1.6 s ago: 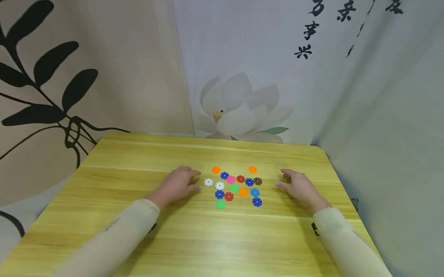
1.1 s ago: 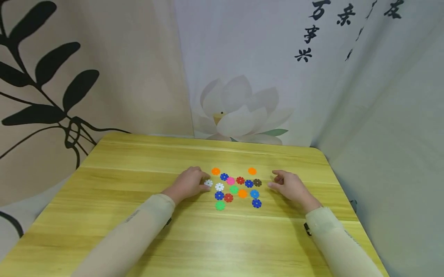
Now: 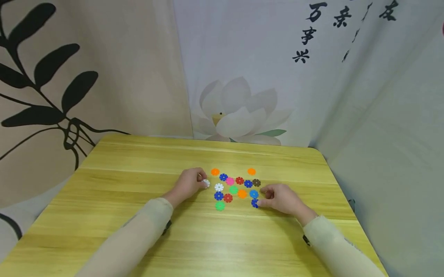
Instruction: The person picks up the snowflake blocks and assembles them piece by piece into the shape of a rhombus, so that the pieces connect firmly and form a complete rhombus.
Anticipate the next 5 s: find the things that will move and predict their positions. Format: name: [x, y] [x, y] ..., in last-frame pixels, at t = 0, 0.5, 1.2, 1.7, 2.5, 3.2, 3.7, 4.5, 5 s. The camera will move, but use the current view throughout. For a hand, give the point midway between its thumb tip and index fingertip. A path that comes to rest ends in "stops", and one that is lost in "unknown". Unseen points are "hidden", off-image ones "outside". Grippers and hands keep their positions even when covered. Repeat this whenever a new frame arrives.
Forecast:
white snowflake block: [206, 183] [207, 182] [213, 182] [215, 179] [223, 173] stops
dark blue snowflake block: [255, 203] [256, 201] [254, 194] [238, 180] [232, 171] [231, 172] [230, 174] [233, 169] [230, 172]
left hand: [203, 183] [202, 182] [207, 181] [210, 178] [217, 172] stops
right hand: [254, 197] [250, 202] [250, 194] [235, 181] [229, 173] [228, 174] [227, 176] [229, 171] [228, 172]

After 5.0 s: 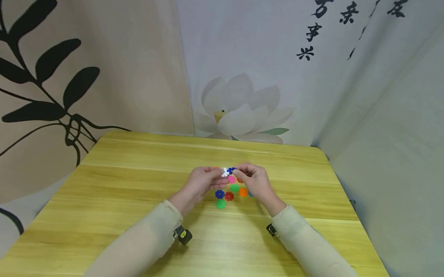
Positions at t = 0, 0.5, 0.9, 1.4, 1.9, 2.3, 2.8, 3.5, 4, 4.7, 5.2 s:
light blue snowflake block: [251, 194] [251, 194] [251, 194] [251, 194] [251, 194] [251, 194] [252, 192] [243, 180] [237, 176] stops
right hand: [229, 170] [229, 174] [230, 173] [228, 175] [228, 175] [245, 176] [247, 192] [242, 178] [235, 174] stops

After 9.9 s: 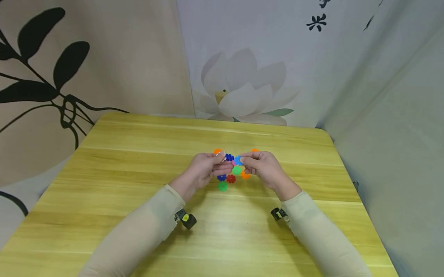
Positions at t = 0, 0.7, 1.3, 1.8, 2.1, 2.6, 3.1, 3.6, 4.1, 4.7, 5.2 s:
white snowflake block: [221, 157] [222, 157] [222, 156] [223, 156] [224, 155] [223, 154] [224, 157] [216, 155] [220, 159] [213, 158] [212, 158]
light blue snowflake block: [239, 161] [238, 159] [239, 158] [238, 157] [238, 158] [239, 160] [237, 163] [232, 159] [235, 166] [228, 163] [229, 164]
right hand: [235, 159] [235, 156] [236, 155] [236, 155] [236, 155] [236, 157] [234, 160] [237, 157] [232, 165] [241, 164] [242, 176]

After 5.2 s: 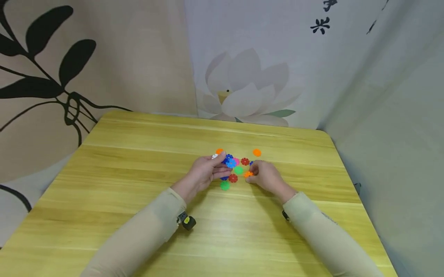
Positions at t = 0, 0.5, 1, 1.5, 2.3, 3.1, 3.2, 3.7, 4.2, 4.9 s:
white snowflake block: [215, 157] [214, 154] [215, 156] [218, 169] [217, 180] [216, 182] [216, 182] [216, 183] [218, 175] [214, 166]
dark blue snowflake block: [228, 158] [225, 157] [227, 158] [225, 166] [223, 174] [221, 175] [222, 175] [222, 175] [225, 170] [221, 165]
light blue snowflake block: [232, 163] [231, 158] [232, 158] [232, 163] [230, 170] [228, 172] [228, 172] [228, 173] [232, 169] [229, 165]
orange snowflake block: [248, 175] [242, 160] [241, 160] [240, 161] [237, 165] [234, 168] [234, 168] [235, 168] [238, 163] [236, 162]
left hand: [222, 157] [222, 152] [223, 154] [227, 160] [228, 164] [226, 168] [226, 168] [225, 167] [227, 160] [228, 166]
right hand: [244, 176] [240, 160] [239, 159] [237, 161] [234, 165] [232, 166] [231, 166] [232, 167] [234, 161] [234, 162]

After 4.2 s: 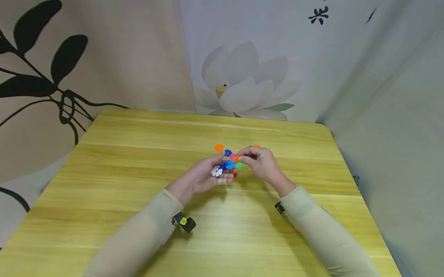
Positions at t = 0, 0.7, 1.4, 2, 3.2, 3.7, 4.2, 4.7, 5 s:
white snowflake block: [216, 172] [213, 162] [211, 161] [216, 167] [215, 171] stops
dark blue snowflake block: hidden hidden hidden hidden [248, 156] [238, 151] stops
right hand: [233, 157] [232, 158] [231, 161] [233, 154] [245, 155] [236, 148] stops

